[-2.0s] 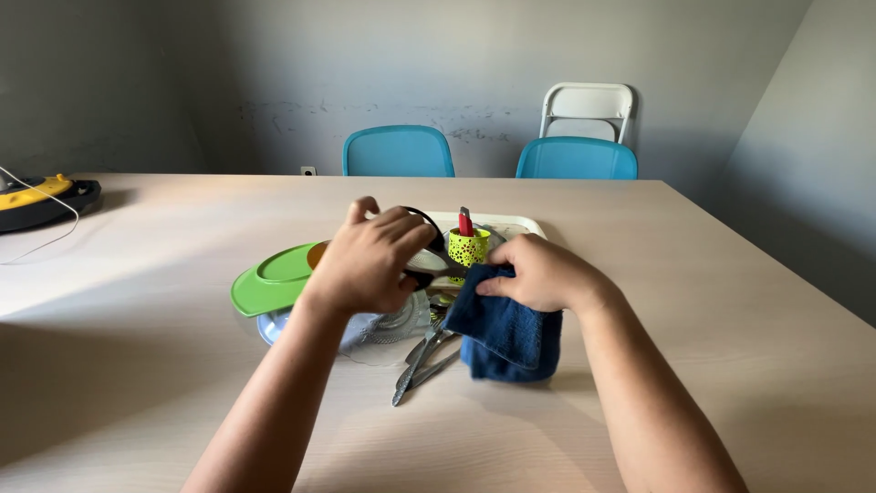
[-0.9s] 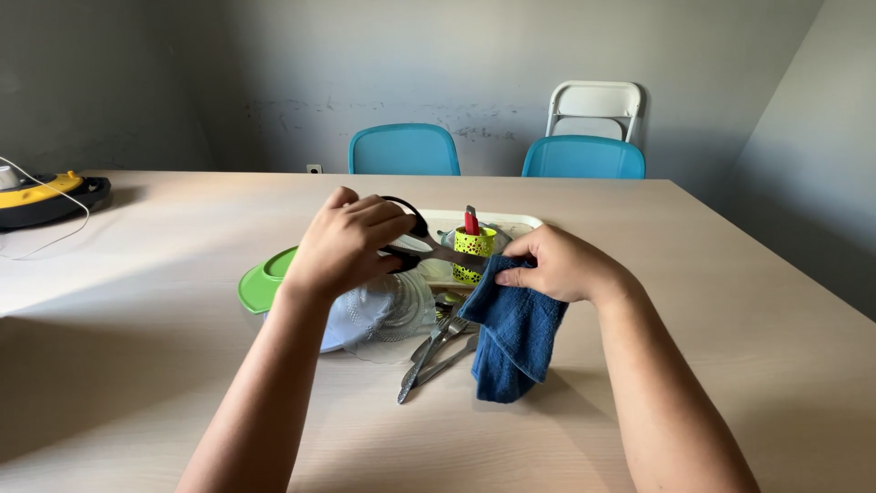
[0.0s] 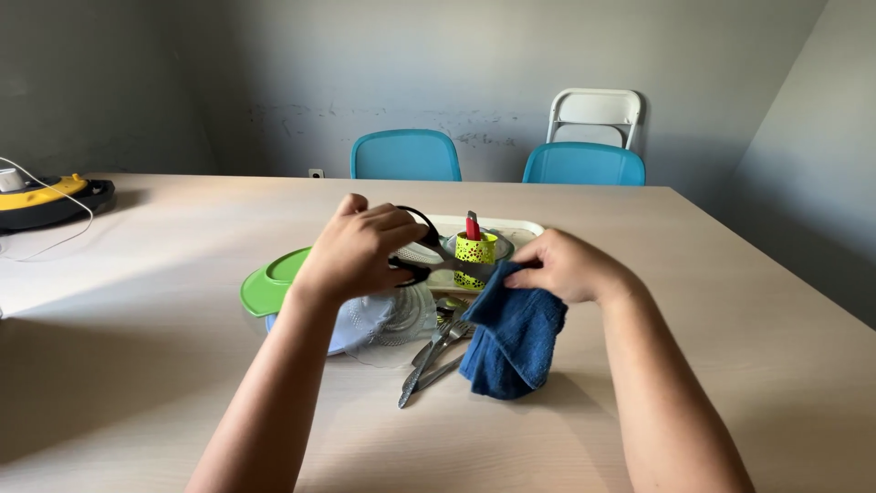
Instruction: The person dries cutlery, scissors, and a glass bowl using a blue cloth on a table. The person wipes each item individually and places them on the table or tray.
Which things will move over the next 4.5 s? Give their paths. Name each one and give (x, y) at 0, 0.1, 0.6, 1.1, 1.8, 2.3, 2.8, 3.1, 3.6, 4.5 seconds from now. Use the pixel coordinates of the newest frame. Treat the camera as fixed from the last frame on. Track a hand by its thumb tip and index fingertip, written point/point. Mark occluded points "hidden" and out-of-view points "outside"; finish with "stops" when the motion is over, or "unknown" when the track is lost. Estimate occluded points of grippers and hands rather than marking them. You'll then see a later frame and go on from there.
black-handled scissors: (442, 260) (428, 247) (425, 236) (470, 275) (440, 256) (432, 235) (465, 274) (463, 273) (459, 266) (455, 248)
blue cloth: (515, 333) (526, 323) (557, 236) (501, 312) (481, 297) (459, 257) (517, 318) (517, 304) (481, 309) (471, 314)
left hand: (408, 272)/(419, 240) (394, 262)/(403, 226) (387, 260)/(395, 211) (444, 290)/(454, 262) (415, 272)/(421, 238) (408, 254)/(407, 217) (429, 276)/(439, 246) (428, 279)/(437, 252) (424, 275)/(435, 248) (439, 255)/(453, 237)
right hand: (514, 281)/(500, 274) (531, 267)/(520, 261) (600, 177)/(600, 189) (500, 260)/(493, 256) (486, 312)/(475, 225) (520, 225)/(489, 217) (530, 222)/(515, 192) (507, 258)/(499, 215) (509, 233)/(492, 213) (469, 260)/(483, 262)

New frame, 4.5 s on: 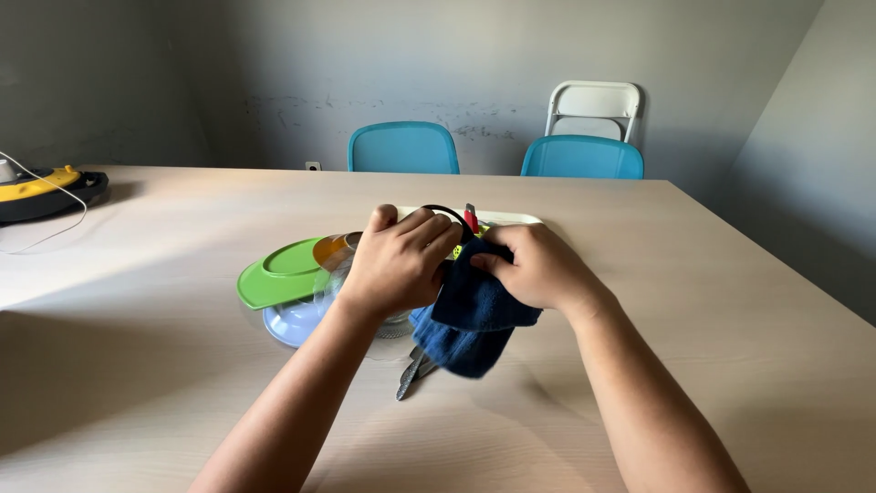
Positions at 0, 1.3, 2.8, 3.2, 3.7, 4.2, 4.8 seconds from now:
black-handled scissors: (457, 246) (475, 253) (443, 260) (451, 261) (457, 272) (450, 263) (443, 254)
blue cloth: (472, 312) (491, 318) (544, 290) (571, 291) (545, 301) (538, 296) (493, 307)
left hand: (441, 253)/(455, 235) (449, 265)/(468, 243) (403, 269)/(422, 223) (407, 272)/(430, 225) (420, 277)/(445, 233) (426, 268)/(442, 232) (425, 276)/(443, 229)
right hand: (471, 259)/(485, 261) (462, 273)/(479, 273) (551, 245)/(546, 245) (575, 228)/(565, 238) (554, 220)/(551, 244) (555, 233)/(556, 260) (472, 247)/(494, 232)

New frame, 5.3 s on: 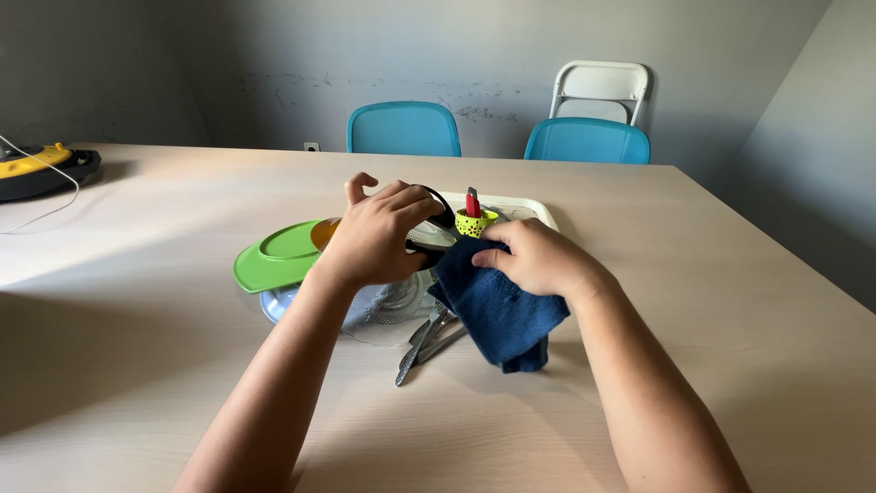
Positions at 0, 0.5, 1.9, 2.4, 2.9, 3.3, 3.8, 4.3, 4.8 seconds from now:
black-handled scissors: (442, 236) (402, 203) (561, 292) stops
blue cloth: (498, 304) (575, 281) (480, 324) (403, 250) (456, 273) (488, 343) (525, 373) (516, 385) (532, 354)
left hand: (423, 258)/(436, 213) (375, 229)/(379, 185) (497, 287)/(492, 274) (421, 199)/(410, 194) (466, 229)/(459, 213) (497, 290)/(492, 261) (500, 342)/(492, 280) (497, 326)/(491, 310) (504, 291)/(488, 272)
right hand: (472, 258)/(475, 252) (553, 228)/(554, 232) (502, 255)/(503, 232) unknown

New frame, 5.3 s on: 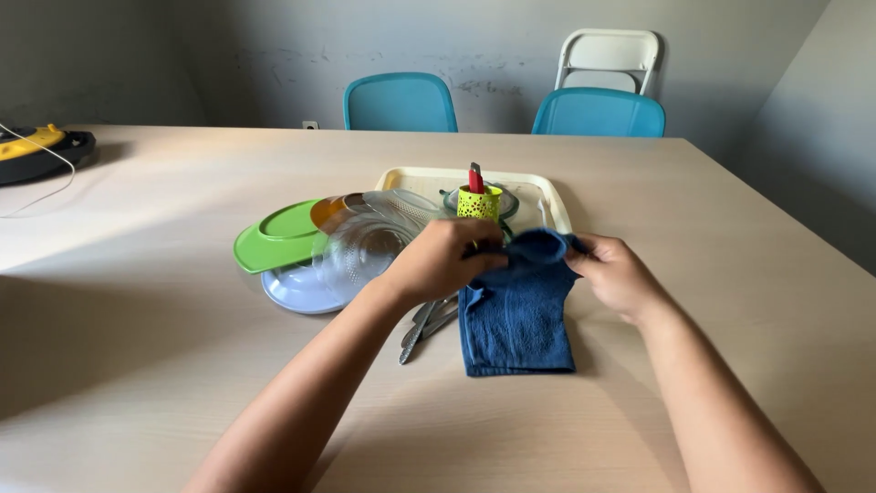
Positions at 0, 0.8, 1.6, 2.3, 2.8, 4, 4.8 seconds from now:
blue cloth: (517, 304) (515, 350) (514, 319) (519, 313) (515, 319) (546, 320) (542, 306)
clear scalloped glass bowl: (372, 257) (372, 257) (372, 257) (372, 257) (372, 257) (372, 257) (353, 280)
left hand: (501, 261)/(502, 242) (513, 339)/(508, 329) (479, 285)/(473, 273) (498, 320)/(482, 274) (477, 301)/(474, 274) (429, 268)/(412, 237) (372, 257)/(350, 228)
right hand: (561, 250)/(552, 248) (529, 313)/(549, 299) (559, 300)/(534, 255) (549, 307)/(541, 274) (530, 304)/(541, 289) (562, 294)/(565, 245) (561, 269)/(567, 261)

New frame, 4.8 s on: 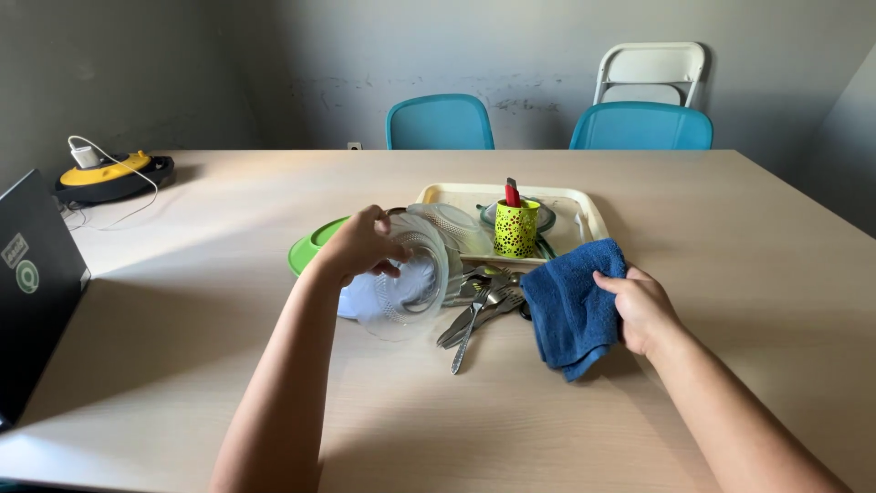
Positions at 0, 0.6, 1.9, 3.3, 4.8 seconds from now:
blue cloth: (575, 308) (533, 173) (505, 201) (495, 248) (503, 189)
clear scalloped glass bowl: (394, 277) (494, 182) (519, 212) (497, 194) (496, 196)
left hand: (410, 259)/(390, 233) (437, 163)/(425, 141) (465, 157)/(509, 163) (410, 147)/(481, 145) (416, 135)/(489, 136)
right hand: (593, 271)/(599, 264) (603, 130)/(584, 148) (504, 206)/(500, 180) (493, 229)/(479, 218) (516, 196)/(505, 149)

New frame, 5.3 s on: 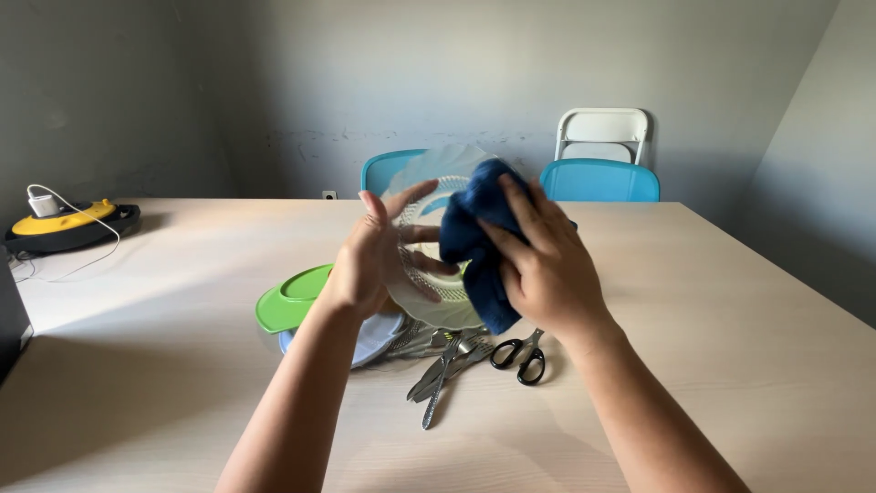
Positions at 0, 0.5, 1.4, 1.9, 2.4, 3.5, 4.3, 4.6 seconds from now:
blue cloth: (482, 240) (473, 245) (508, 218) (502, 224) (472, 247) (466, 269) (461, 272) (503, 239)
clear scalloped glass bowl: (458, 238) (457, 229) (492, 255) (450, 213) (493, 266) (455, 217) (481, 249) (455, 246)
left hand: (360, 188)/(434, 184) (359, 186)/(430, 176) (427, 218)/(485, 195) (338, 194)/(415, 162) (438, 201)/(465, 222) (351, 185)/(416, 163) (398, 183)/(448, 190) (379, 188)/(439, 184)
right hand: (505, 252)/(477, 223) (476, 275)/(468, 241) (498, 240)/(498, 202) (508, 251)/(500, 223) (466, 270)/(457, 253) (474, 285)/(457, 280) (469, 297)/(449, 282) (517, 258)/(501, 237)

